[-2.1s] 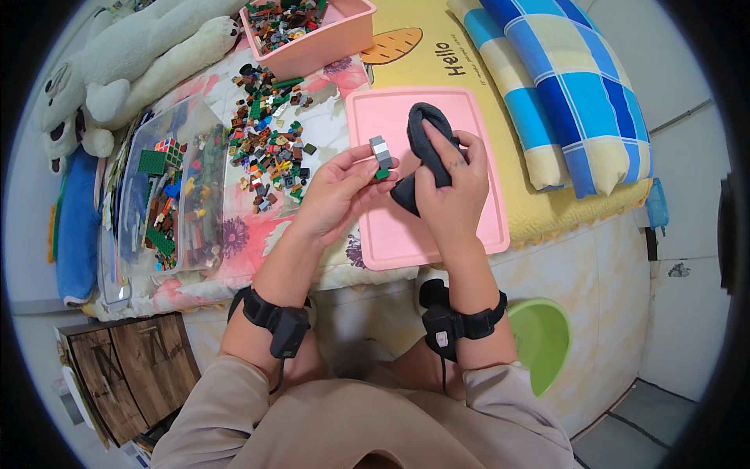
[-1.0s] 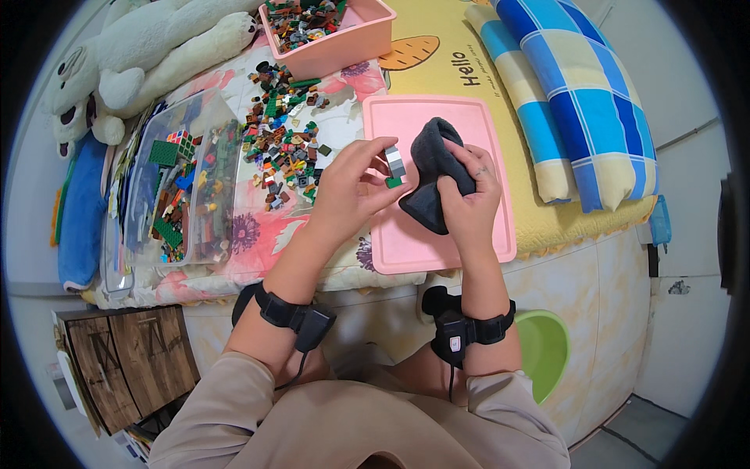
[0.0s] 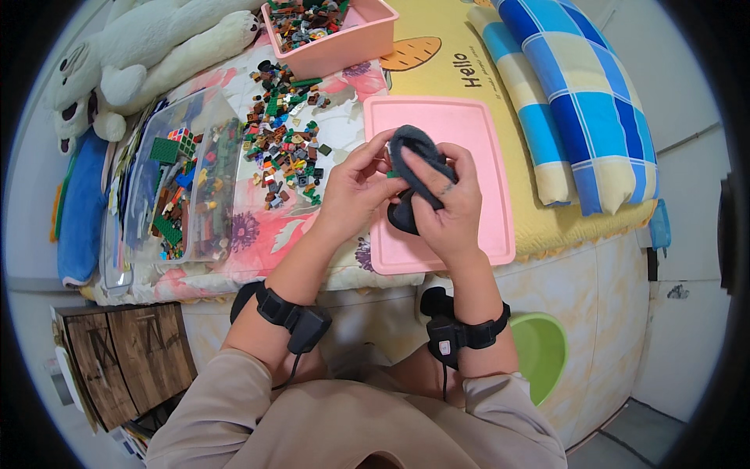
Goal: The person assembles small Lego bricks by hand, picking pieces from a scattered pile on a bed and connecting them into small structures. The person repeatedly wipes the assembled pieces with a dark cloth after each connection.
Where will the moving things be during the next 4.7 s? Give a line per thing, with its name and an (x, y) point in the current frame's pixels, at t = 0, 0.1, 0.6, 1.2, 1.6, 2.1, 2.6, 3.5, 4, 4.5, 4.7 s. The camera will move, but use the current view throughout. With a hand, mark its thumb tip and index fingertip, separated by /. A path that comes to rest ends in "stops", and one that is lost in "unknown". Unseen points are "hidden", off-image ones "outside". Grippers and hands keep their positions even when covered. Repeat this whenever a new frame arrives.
dark grey cloth: (415, 170) (420, 168) (431, 157) (439, 169) (461, 174) (449, 165) (446, 165) (409, 153) (403, 175) (430, 192) (407, 183)
left hand: (404, 183)/(395, 130) (402, 184)/(396, 132) (398, 181)/(392, 132) (395, 157)/(397, 137) (169, 174)/(162, 149) (270, 108)/(270, 98) (283, 106)/(270, 101) (386, 160)/(400, 150) (378, 154)/(390, 140) (379, 150)/(396, 138) (385, 158)/(409, 155)
right hand: (424, 191)/(410, 154) (426, 187)/(413, 153) (437, 181)/(427, 149) (446, 185)/(433, 151) (471, 178)/(466, 148) (460, 170)/(456, 141) (458, 167)/(452, 139) (416, 172)/(405, 138) (413, 197)/(393, 162) (424, 182)/(426, 156) (402, 175)/(406, 151)

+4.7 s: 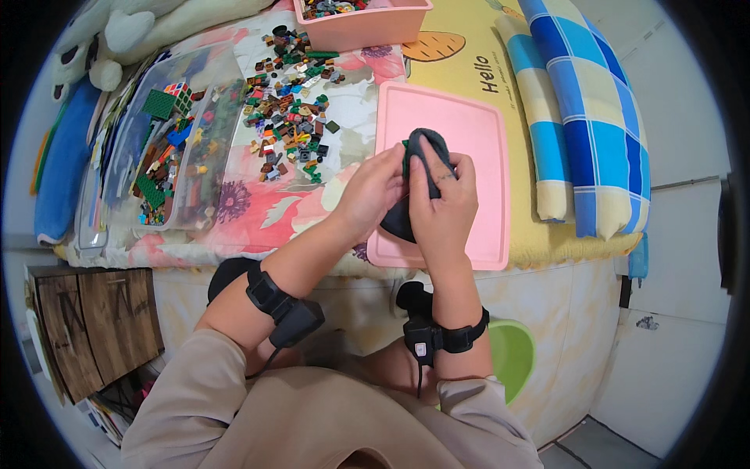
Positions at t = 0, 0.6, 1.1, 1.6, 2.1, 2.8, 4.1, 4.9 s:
dark grey cloth: (417, 176) (418, 204) (432, 203) (436, 198) (411, 176) (408, 194) (469, 193) (452, 191)
green square Lego plate: (405, 152) (400, 158) (395, 154) (387, 158) (386, 177) hidden hidden (191, 211)
left hand: (398, 146)/(421, 148) (378, 138)/(410, 139) (374, 138)/(404, 139) (376, 137)/(399, 129) (383, 133)/(432, 140) (381, 134)/(427, 144) (262, 110)/(264, 86) (290, 113)/(287, 107)
right hand: (413, 167)/(422, 143) (421, 192)/(421, 174) (435, 188)/(436, 162) (448, 178)/(453, 151) (404, 186)/(398, 157) (405, 200)/(396, 169) (488, 160)/(483, 148) (473, 156)/(469, 145)

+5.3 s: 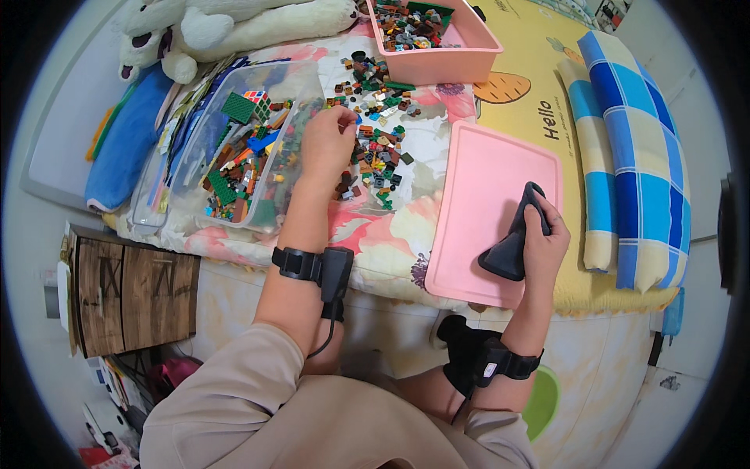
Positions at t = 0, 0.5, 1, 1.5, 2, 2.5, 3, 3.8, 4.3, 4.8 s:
dark grey cloth: (516, 238) (505, 231) (510, 235) (498, 230) (486, 217) (452, 233) (529, 247) (490, 228) (478, 220) (497, 231)
brown Lego brick: hidden hidden hidden (366, 122) (433, 155) (459, 169) (474, 190) hidden hidden (469, 189)
left hand: (355, 126)/(353, 119) (388, 137)/(385, 125) (385, 139)/(380, 132) (369, 125)/(367, 117) (425, 149)/(437, 144) (454, 174)/(463, 162) (470, 197)/(477, 184) stops
right hand: (530, 206)/(531, 194) (516, 201)/(519, 191) (522, 205)/(524, 196) (497, 207)/(504, 198) (501, 189)/(507, 176) (462, 206)/(463, 188) (556, 216)/(541, 188) (492, 229)/(490, 200) (475, 223)/(471, 199) (504, 217)/(504, 192)

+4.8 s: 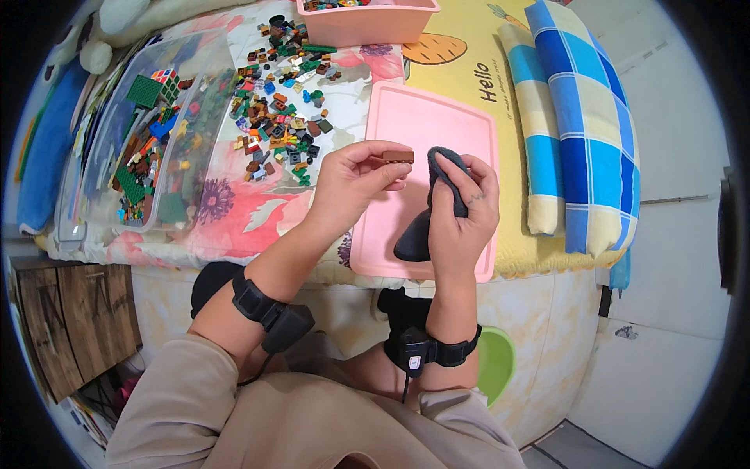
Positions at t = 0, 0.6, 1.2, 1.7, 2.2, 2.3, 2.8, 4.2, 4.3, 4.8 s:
dark grey cloth: (434, 202) (427, 202) (436, 201) (426, 192) (421, 194) (418, 194) (415, 201) (440, 201) (436, 200) (427, 213)
brown Lego brick: (398, 156) (396, 160) (399, 159) (396, 160) (400, 161) (400, 164) (384, 143) (408, 169) (407, 170) (402, 159)
left hand: (403, 169)/(407, 150) (397, 169)/(401, 154) (399, 172)/(402, 154) (392, 169)/(397, 151) (389, 156)/(402, 159) (388, 160)/(400, 160) (373, 146)/(386, 138) (397, 172)/(401, 161) (399, 176)/(401, 162) (394, 170)/(394, 154)
right hand: (441, 185)/(440, 158) (431, 188)/(430, 160) (443, 184)/(442, 158) (422, 179)/(424, 157) (424, 180)/(419, 151) (422, 182)/(416, 151) (409, 192)/(408, 168) (431, 167)/(443, 164) (425, 170)/(438, 165) (410, 181)/(423, 173)

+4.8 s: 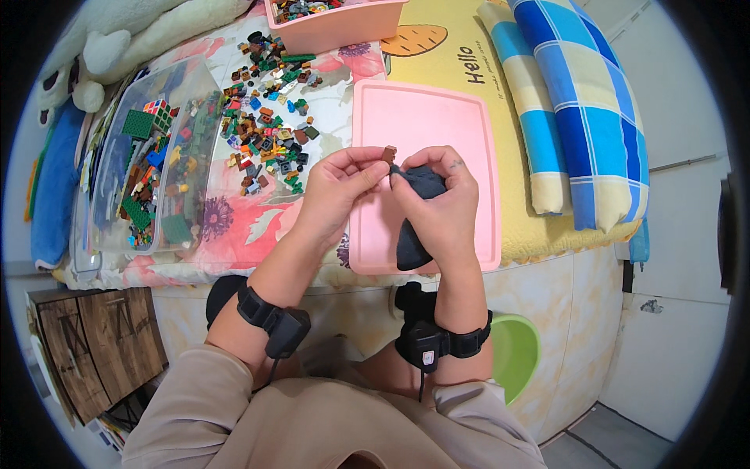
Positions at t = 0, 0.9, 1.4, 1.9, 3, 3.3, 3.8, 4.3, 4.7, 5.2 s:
dark grey cloth: (420, 205) (436, 192) (443, 190) (408, 199) (437, 199) (432, 195) (441, 189) (447, 197) (456, 200) (445, 202)
brown Lego brick: (389, 155) (395, 165) (388, 164) hidden (413, 168) hidden hidden hidden hidden hidden
left hand: (382, 167)/(382, 151) (388, 176)/(383, 138) (381, 173)/(385, 143) (372, 173)/(383, 158) (399, 169)/(402, 148) (263, 121)/(267, 96) (157, 176)/(151, 163) (229, 91)/(236, 79) (250, 78)/(242, 77) (284, 113)/(272, 105)
right hand: (397, 176)/(410, 165) (426, 160)/(439, 151) (428, 164)/(438, 153) (391, 173)/(400, 161) (434, 158)/(444, 153) (436, 156)/(444, 152) (447, 151)/(454, 148) (457, 155)/(463, 150) (464, 157)/(468, 153) (456, 156)/(460, 152)

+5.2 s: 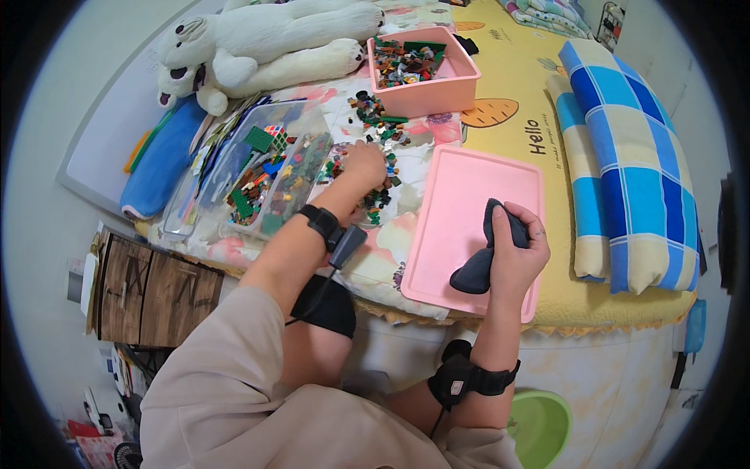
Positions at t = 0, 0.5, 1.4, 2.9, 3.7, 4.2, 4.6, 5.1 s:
dark grey cloth: (487, 249) (493, 249) (469, 246) (474, 242) (472, 248) (467, 244) (479, 244) (468, 244)
left hand: (380, 163)/(371, 155) (385, 166)/(379, 161) (442, 192)/(448, 186) (450, 215)/(451, 195) (447, 213)/(447, 201) (449, 216)/(451, 183) (454, 217)/(455, 201) (450, 221)/(457, 190)
right hand: (499, 210)/(505, 208) (503, 210)/(510, 208) (463, 210)/(472, 209) (464, 216)/(473, 208) (461, 222)/(468, 218) (463, 216)/(470, 212) (479, 209)/(487, 210) (461, 217)/(469, 213)

